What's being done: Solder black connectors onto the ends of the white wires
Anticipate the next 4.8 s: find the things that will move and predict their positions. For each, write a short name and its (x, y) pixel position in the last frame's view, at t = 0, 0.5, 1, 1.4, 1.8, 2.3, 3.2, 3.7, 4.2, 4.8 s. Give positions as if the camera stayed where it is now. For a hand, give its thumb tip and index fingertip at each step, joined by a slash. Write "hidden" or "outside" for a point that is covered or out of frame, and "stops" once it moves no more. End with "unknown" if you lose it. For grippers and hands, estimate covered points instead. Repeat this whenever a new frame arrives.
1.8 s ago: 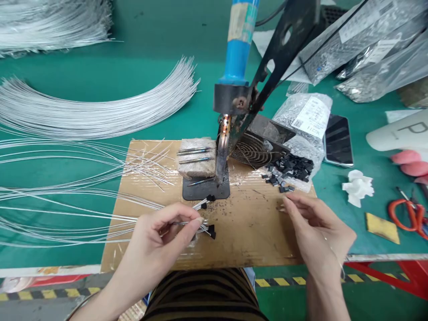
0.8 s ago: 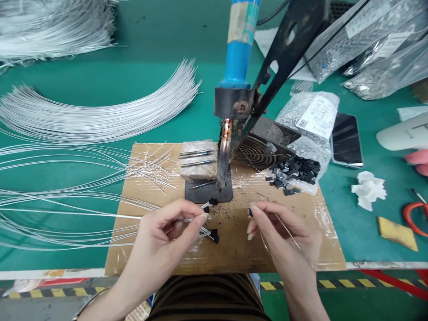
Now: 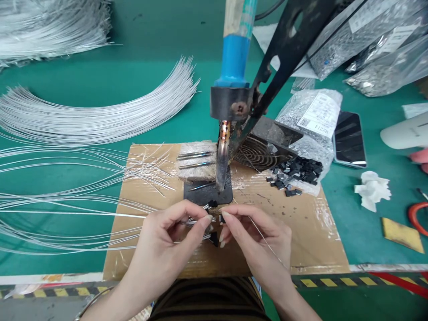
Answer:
thin silver solder wire: (263, 236) (258, 234) (259, 235) (259, 236) (256, 231) (252, 235) (254, 234) (255, 236) stops
small black connector: (221, 218) (219, 219) (219, 220) (219, 219) (221, 215) (220, 205) (222, 196) stops
small bunch of white wires: (100, 213) (104, 210) (104, 209) (105, 209) (107, 208) (109, 203) (112, 194) (110, 194) (107, 195) (106, 196)
left hand: (208, 217)/(209, 225) (212, 219)/(214, 230) (213, 221)/(214, 232) (214, 220)/(214, 233) (215, 216)/(215, 227) (215, 206)/(214, 213) (216, 195)/(215, 201) stops
right hand: (223, 215)/(220, 214) (222, 217)/(218, 220) (221, 217)/(219, 220) (223, 217)/(220, 218) (249, 213)/(228, 202) (244, 218)/(245, 232) (235, 212)/(242, 225) (236, 212)/(242, 225) (235, 215)/(242, 228) (234, 215)/(239, 226)

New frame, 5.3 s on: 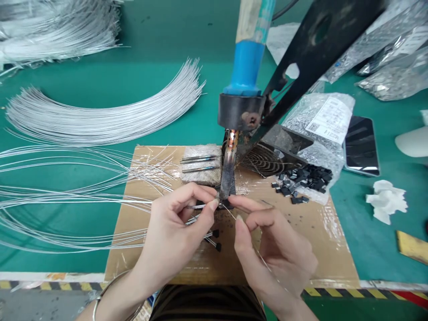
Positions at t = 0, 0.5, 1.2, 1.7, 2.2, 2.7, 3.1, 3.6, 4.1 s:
small bunch of white wires: (108, 200) (108, 200) (105, 201) (104, 201) (102, 201) stops
right hand: (236, 223)/(242, 238) (236, 223)/(241, 235) (236, 223)/(240, 236) (237, 225)/(241, 236) (236, 224)/(239, 235) (236, 222)/(240, 234) (234, 223)/(237, 233) stops

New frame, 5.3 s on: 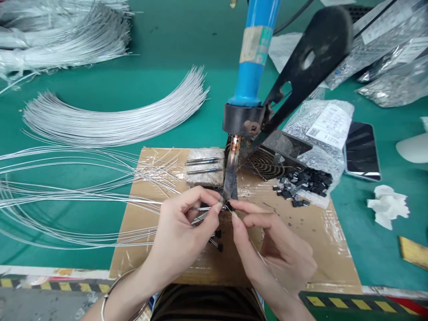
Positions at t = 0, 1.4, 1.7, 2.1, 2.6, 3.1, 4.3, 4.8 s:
thin silver solder wire: (256, 251) (257, 251) (257, 252) (273, 246) (259, 253) (247, 252) (255, 235) (253, 235)
small black connector: (227, 206) (227, 206) (227, 206) (227, 212) (227, 226) (220, 240) (215, 242) (215, 242)
small bunch of white wires: (111, 197) (107, 198) (104, 199) (107, 204) (110, 225) (92, 243) (58, 270) (58, 270)
left hand: (221, 206)/(221, 213) (220, 206)/(220, 214) (221, 206)/(222, 214) (219, 210)/(218, 219) (198, 217)/(202, 225) (115, 223)/(111, 237) (133, 175)/(141, 175) (126, 177)/(133, 178)
right hand: (235, 221)/(237, 228) (235, 218)/(234, 225) (235, 220)/(235, 227) (252, 213)/(245, 210) (233, 222)/(231, 234) (228, 233)/(227, 243) (261, 231)/(243, 230) (255, 229)/(240, 231)

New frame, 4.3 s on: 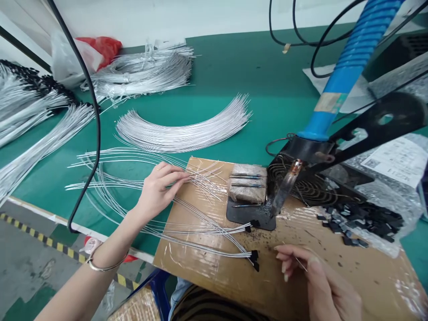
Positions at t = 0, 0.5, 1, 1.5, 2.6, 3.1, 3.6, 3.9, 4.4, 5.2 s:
thin silver solder wire: (298, 260) (296, 260) (294, 260) (298, 264) (250, 320) (246, 308) (285, 290) (287, 288) (285, 284) (292, 287)
small bunch of white wires: (137, 160) (135, 162) (136, 163) (132, 168) (148, 214) (149, 208) (151, 216) (154, 211) (154, 211) (162, 212)
left hand: (185, 177)/(190, 178) (181, 178)/(184, 179) (180, 181)/(187, 183) (179, 195)/(181, 200) (199, 254)/(186, 265) (202, 248)/(198, 262) (201, 252)/(191, 269) (204, 248)/(197, 262) (205, 250)/(199, 267) (235, 262)/(249, 263)
right hand: (307, 256)/(282, 252) (300, 252)/(279, 252) (294, 252)/(278, 254) (293, 257)/(283, 257) outside/(239, 309) (259, 306)/outside (247, 274)/(252, 287) (245, 270)/(251, 281) (243, 268)/(246, 277) (248, 258)/(249, 272)

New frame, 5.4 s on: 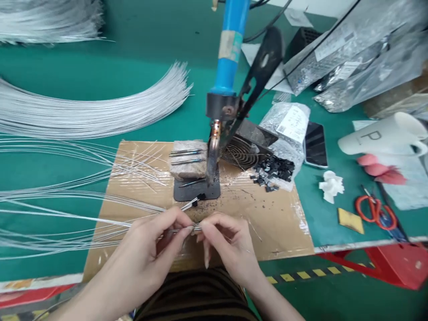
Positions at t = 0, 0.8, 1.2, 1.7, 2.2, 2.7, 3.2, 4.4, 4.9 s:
thin silver solder wire: (244, 237) (293, 226) (296, 226) (283, 221) (255, 222) (243, 225) (242, 224) stops
small bunch of white wires: (84, 218) (88, 211) (85, 211) (86, 209) (92, 208) (96, 203) (97, 202) (106, 188) (107, 185)
small black connector: hidden (268, 185) (268, 196) (258, 199) (222, 209) (206, 211) (207, 211) (212, 192) (212, 189)
left hand: (190, 230)/(191, 238) (194, 219)/(197, 223) (192, 218)/(195, 223) (192, 215)/(195, 218) (195, 212)/(196, 218) (201, 211)/(202, 220) (201, 211)/(202, 221) (206, 193)/(204, 201) (205, 189)/(203, 196)

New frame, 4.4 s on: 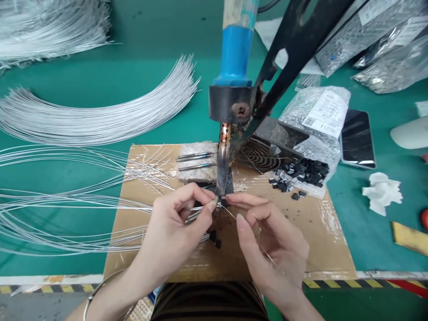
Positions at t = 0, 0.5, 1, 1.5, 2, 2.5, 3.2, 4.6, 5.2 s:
small bunch of white wires: (105, 204) (105, 201) (104, 202) (101, 202) (100, 202) (98, 203) (96, 202) (93, 203) (92, 203)
right hand: (239, 219)/(244, 233) (238, 216)/(246, 233) (237, 217)/(246, 234) (236, 219)/(245, 234) (235, 219)/(243, 235) (234, 221)/(240, 236) (234, 220)/(240, 235) (234, 220)/(238, 235) (233, 218)/(234, 233)

